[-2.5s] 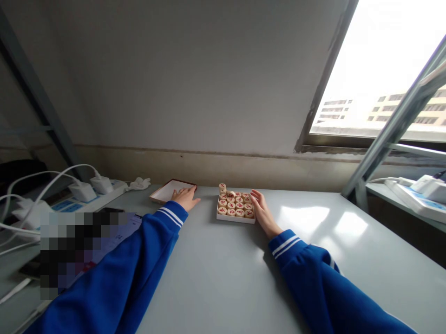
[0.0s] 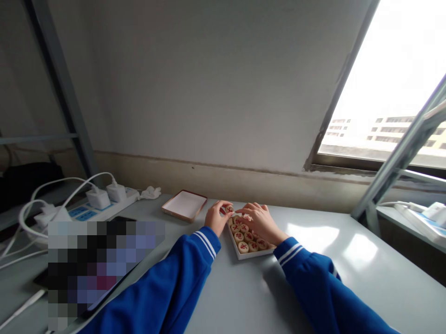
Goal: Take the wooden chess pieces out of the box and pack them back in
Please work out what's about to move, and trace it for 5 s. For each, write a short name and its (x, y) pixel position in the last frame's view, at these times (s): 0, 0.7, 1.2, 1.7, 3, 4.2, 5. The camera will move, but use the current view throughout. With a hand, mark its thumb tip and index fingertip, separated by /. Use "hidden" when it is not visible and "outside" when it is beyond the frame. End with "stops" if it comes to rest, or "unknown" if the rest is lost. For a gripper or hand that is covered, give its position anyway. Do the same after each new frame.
right hand: (238, 216)/(235, 214) (239, 218)/(241, 216) (240, 218)/(243, 217) (240, 217)/(239, 213) (232, 218)/(230, 217) (234, 218)/(235, 223) (238, 212)/(238, 210)

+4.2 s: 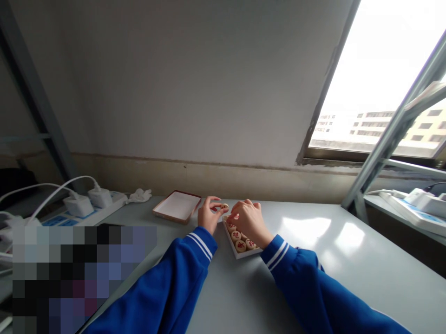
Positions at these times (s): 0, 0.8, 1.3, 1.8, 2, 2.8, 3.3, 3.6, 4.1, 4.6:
left hand: (228, 209)/(220, 201) (232, 210)/(226, 206) (228, 207)/(227, 207) (216, 203)/(221, 207) (218, 211)/(220, 217) (227, 227)/(223, 233) (222, 224)/(212, 208) (222, 223)/(216, 208) (222, 220)/(223, 215) (223, 218)/(223, 216)
right hand: (229, 217)/(231, 221) (234, 210)/(233, 208) (230, 216)/(232, 210) (232, 216)/(233, 215) (233, 216)/(232, 215) (260, 224)/(253, 218) (264, 230)/(256, 222) (267, 244)/(259, 230) (265, 223)/(256, 213) (255, 218)/(249, 215)

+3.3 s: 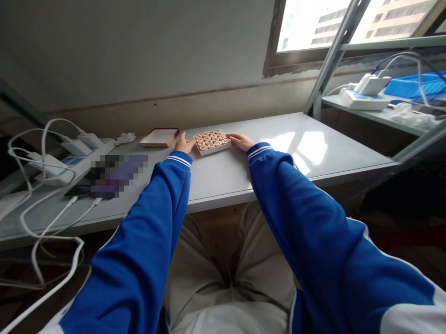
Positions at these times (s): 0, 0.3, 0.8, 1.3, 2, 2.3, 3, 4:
round wooden chess piece: hidden hidden (218, 133) (218, 132) (216, 129) (223, 119) (245, 122) (245, 122)
left hand: (195, 140)/(186, 132) (195, 140)/(190, 131) (194, 137)/(196, 135) stops
right hand: (227, 137)/(223, 135) (227, 143)/(223, 137) (227, 131)/(222, 128) (220, 130)/(217, 130) (219, 130)/(217, 130) (226, 121)/(224, 122) (218, 136)/(218, 136) (221, 139)/(223, 136)

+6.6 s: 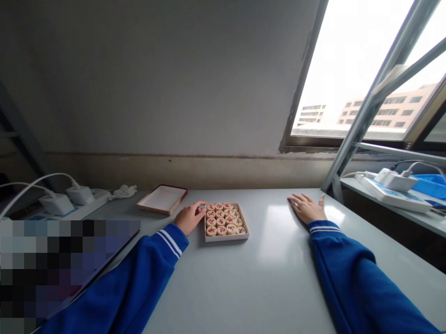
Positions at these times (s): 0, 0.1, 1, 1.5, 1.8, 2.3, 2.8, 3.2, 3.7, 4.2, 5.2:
white chess box tray: (225, 222) (226, 221) (229, 230) stops
round wooden chess piece: (226, 206) (226, 206) (239, 207) hidden hidden hidden hidden hidden hidden hidden hidden
round wooden chess piece: (229, 219) (229, 219) (229, 219) (229, 219) (240, 218) (272, 212) (300, 208) hidden hidden hidden hidden
round wooden chess piece: hidden hidden hidden hidden hidden (233, 227) (237, 225) (290, 213) (296, 212) (296, 212) hidden
round wooden chess piece: hidden hidden (236, 237) (236, 237) (236, 237) (236, 237) (236, 237) (236, 237) (236, 236) (241, 229) hidden
right hand: (292, 202)/(286, 197) (280, 196)/(276, 192) (240, 209)/(238, 205) (256, 211)/(246, 202) (237, 221)/(233, 216) (282, 206)/(276, 196) (238, 229)/(232, 225) (285, 209)/(283, 207) (235, 233)/(228, 233) (240, 232)/(235, 226) (284, 205)/(276, 207)

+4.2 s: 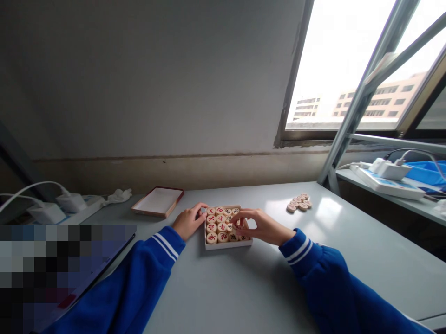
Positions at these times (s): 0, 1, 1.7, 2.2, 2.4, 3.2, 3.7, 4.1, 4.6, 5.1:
round wooden chess piece: (237, 227) hidden (286, 207) hidden hidden hidden hidden hidden hidden hidden
round wooden chess piece: hidden (220, 211) (227, 201) (269, 201) (287, 201) hidden hidden hidden hidden hidden
round wooden chess piece: hidden hidden hidden (220, 218) (223, 217) (261, 205) (282, 202) (282, 202) hidden hidden
round wooden chess piece: hidden hidden hidden hidden hidden (221, 227) (221, 226) (223, 224) (281, 201) (283, 202)
right hand: (236, 231)/(231, 225) (280, 200)/(272, 203) (228, 206)/(229, 200) (266, 197)/(263, 191) (231, 217)/(224, 212) (262, 205)/(261, 204) (230, 228)/(221, 222) (225, 230)/(221, 224) (277, 202)/(274, 198) (229, 237)/(219, 232)

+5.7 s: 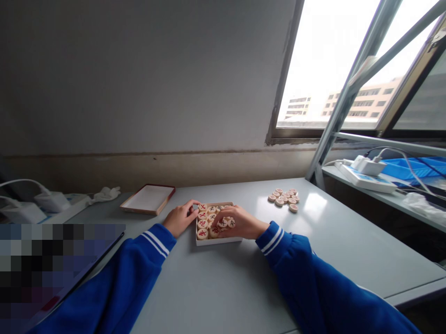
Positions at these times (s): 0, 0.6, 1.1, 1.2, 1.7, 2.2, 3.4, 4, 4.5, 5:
round wooden chess piece: (215, 229) (271, 199) (267, 203) (264, 200) (267, 200) (270, 199) hidden hidden hidden hidden
round wooden chess piece: (202, 233) (202, 233) (202, 233) (202, 233) (202, 233) (201, 232) (280, 201) (280, 201) hidden hidden
round wooden chess piece: hidden hidden (203, 224) (203, 224) (203, 224) (203, 224) (203, 224) (210, 218) hidden hidden
round wooden chess piece: hidden hidden hidden hidden hidden hidden hidden hidden (205, 216) (267, 198)
right hand: (218, 235)/(214, 227) (270, 198)/(268, 194) (268, 198)/(264, 200) (264, 198)/(261, 199) (267, 198)/(266, 199) (206, 236)/(195, 235) (221, 217)/(210, 208) (210, 224)/(211, 214) (262, 199)/(258, 193) (270, 197)/(269, 195)

